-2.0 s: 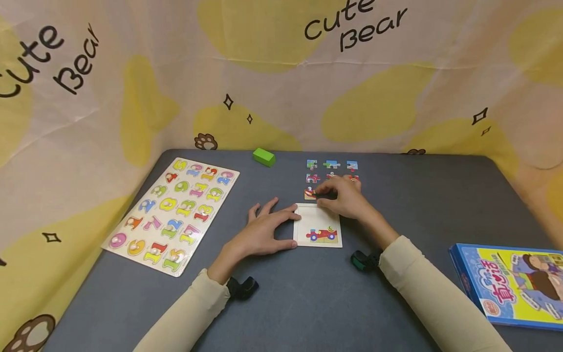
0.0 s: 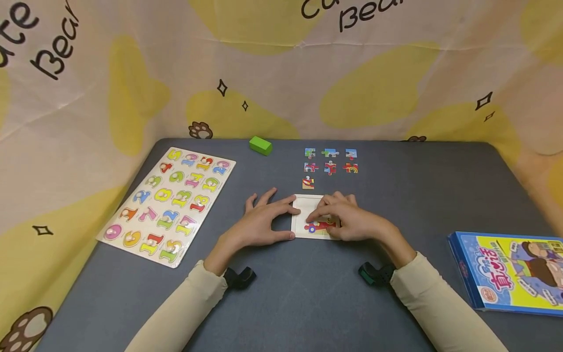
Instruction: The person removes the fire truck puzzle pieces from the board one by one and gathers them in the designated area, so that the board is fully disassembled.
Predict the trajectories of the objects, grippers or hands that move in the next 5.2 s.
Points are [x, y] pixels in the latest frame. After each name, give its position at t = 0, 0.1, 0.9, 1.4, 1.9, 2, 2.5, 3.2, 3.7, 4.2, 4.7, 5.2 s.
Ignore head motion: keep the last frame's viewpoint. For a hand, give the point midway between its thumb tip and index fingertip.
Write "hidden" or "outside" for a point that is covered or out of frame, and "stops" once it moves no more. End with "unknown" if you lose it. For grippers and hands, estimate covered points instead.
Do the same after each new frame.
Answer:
red fire truck puzzle piece with wheel and side tabs: [313, 227] [314, 227] [313, 228] [314, 227] [314, 225] [314, 223] [319, 211] [331, 193] [329, 184] stops
right hand: [315, 226] [316, 226] [313, 229] [311, 230] [311, 227] [311, 226] [317, 212] [327, 194] [327, 186] [331, 185] stops

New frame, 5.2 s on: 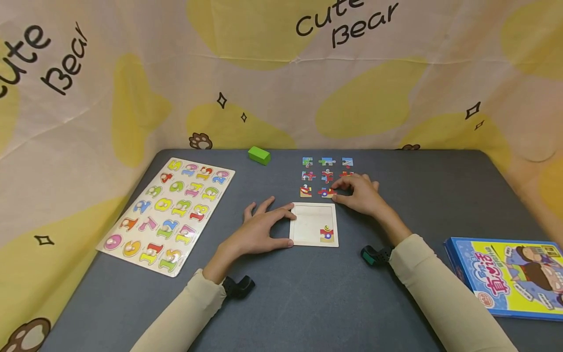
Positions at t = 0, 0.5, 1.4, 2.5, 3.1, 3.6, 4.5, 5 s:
right hand: [330, 193] [334, 196] [333, 212] [323, 235] stops

